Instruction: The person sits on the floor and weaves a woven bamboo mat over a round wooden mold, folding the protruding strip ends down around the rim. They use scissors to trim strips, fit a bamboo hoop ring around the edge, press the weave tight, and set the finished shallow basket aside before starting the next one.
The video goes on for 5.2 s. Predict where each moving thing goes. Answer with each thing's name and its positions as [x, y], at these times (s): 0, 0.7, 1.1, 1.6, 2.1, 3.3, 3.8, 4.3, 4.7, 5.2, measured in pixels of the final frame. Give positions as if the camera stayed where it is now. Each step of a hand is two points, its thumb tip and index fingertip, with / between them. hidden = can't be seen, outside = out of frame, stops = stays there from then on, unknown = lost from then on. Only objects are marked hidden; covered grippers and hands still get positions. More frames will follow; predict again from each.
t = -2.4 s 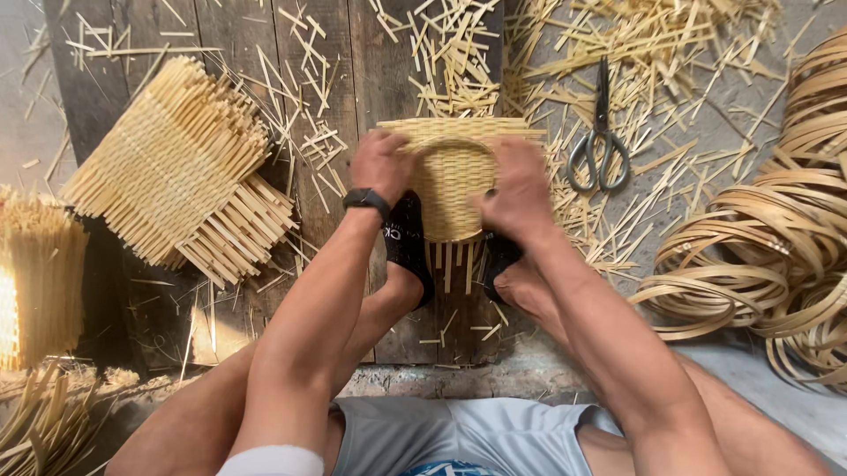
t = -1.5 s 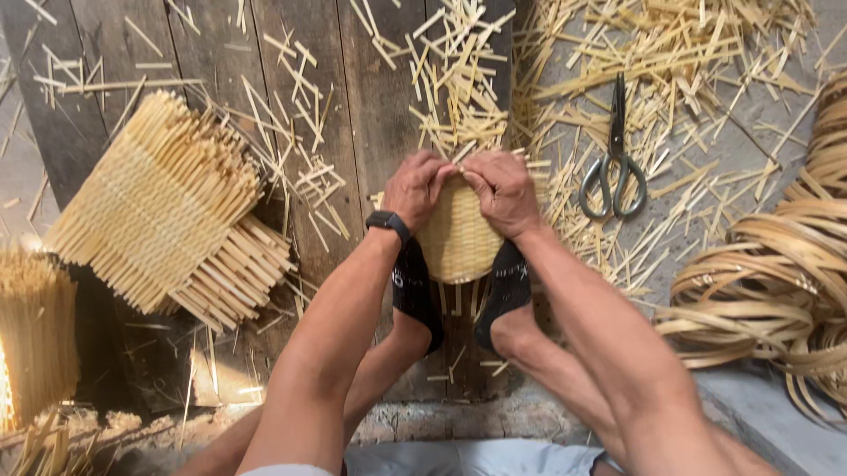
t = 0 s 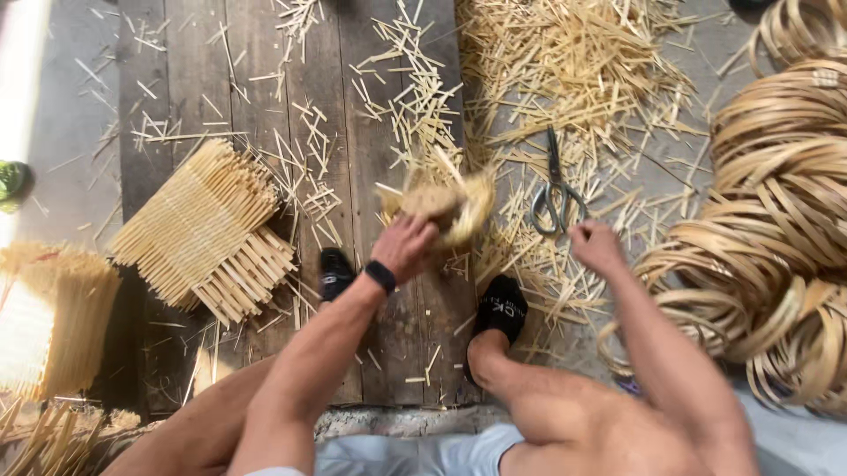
woven bamboo basket: [443, 212] [431, 224] [436, 225] [441, 227] [440, 236] [433, 235] [433, 237] [434, 240] stops
round wooden mold: [431, 205] [431, 232] [434, 230] [440, 231] [440, 240] [434, 243] [433, 245] [435, 248] stops
large metal scissors: [556, 189] [552, 224] [517, 258] [518, 234] [495, 223] [493, 225] [499, 227] [490, 220] [490, 225] [495, 231]
left hand: [434, 245]/[431, 230] [451, 262]/[440, 208] [462, 244]/[418, 206] [460, 254]/[436, 207] [462, 264]/[454, 215] [456, 263]/[438, 220] [449, 270]/[452, 228] [462, 268]/[439, 218] [449, 274]/[446, 220] [434, 287]/[456, 240]
right hand: [571, 228]/[571, 232] [548, 263]/[557, 252] [512, 284]/[535, 268] [518, 251]/[541, 246] [510, 241]/[536, 233] [530, 237]/[536, 243] [521, 237]/[533, 239] [512, 239]/[527, 230] [519, 240]/[529, 240] [513, 245]/[529, 240]

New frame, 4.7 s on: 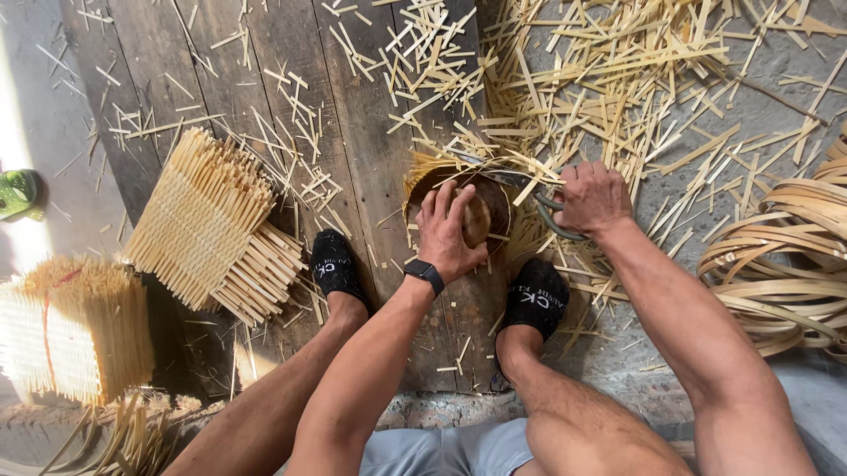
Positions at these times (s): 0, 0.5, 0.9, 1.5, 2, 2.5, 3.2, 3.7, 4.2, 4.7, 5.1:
woven bamboo basket: [457, 212] [458, 215] [451, 216] [452, 218] [453, 224] [468, 233] [466, 232] [462, 234] [466, 236] [454, 224] [471, 199]
round wooden mold: [459, 216] [462, 220] [456, 218] [457, 222] [460, 228] [466, 239] [462, 235] [459, 235] [467, 237] [468, 231] [485, 215]
large metal scissors: [527, 184] [533, 192] [533, 189] [523, 185] [552, 164] [607, 141] stops
left hand: [479, 248]/[470, 186] [462, 264]/[484, 208] [485, 247]/[457, 187] [469, 259]/[475, 197] [463, 264]/[482, 210] [485, 187]/[470, 183] [431, 186]/[423, 178] [422, 213]/[412, 209] [448, 268]/[447, 264] [432, 252]/[427, 226] [450, 217]/[450, 195]
right hand: [566, 193]/[579, 193] [557, 200]/[579, 192] [561, 196]/[583, 199] [540, 197]/[565, 185] [570, 188]/[597, 189] [503, 214]/[508, 209] [502, 237]/[511, 229] [509, 232]/[510, 236] [505, 257]/[504, 256] [496, 236]/[517, 202] [479, 232]/[498, 198]

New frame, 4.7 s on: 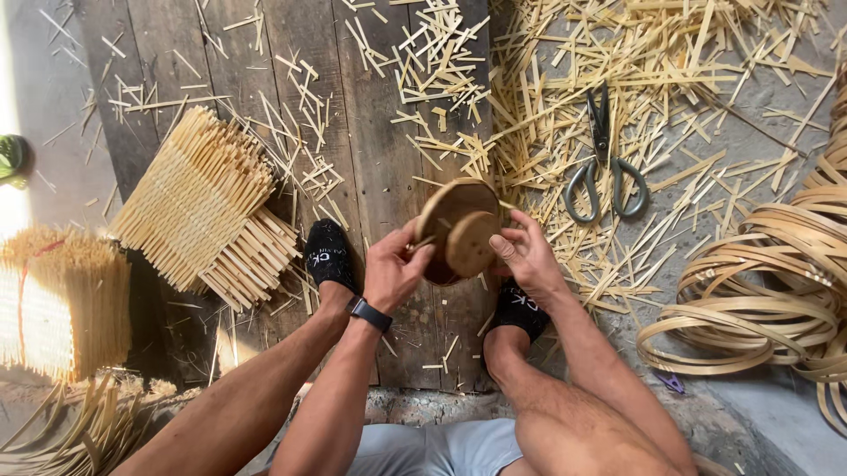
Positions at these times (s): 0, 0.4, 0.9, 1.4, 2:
woven bamboo basket: [454, 225] [474, 201] [417, 246] outside outside
round wooden mold: [464, 234] [484, 219] [551, 225] [508, 222] [450, 200]
left hand: [428, 252]/[425, 227] [451, 218]/[451, 197] [380, 238]/[378, 236] [458, 200]/[461, 204] [259, 205]/[239, 188]
right hand: [491, 241]/[513, 211] [477, 235]/[495, 205] [576, 235]/[552, 204] [540, 230]/[508, 212] [488, 221]/[482, 234]

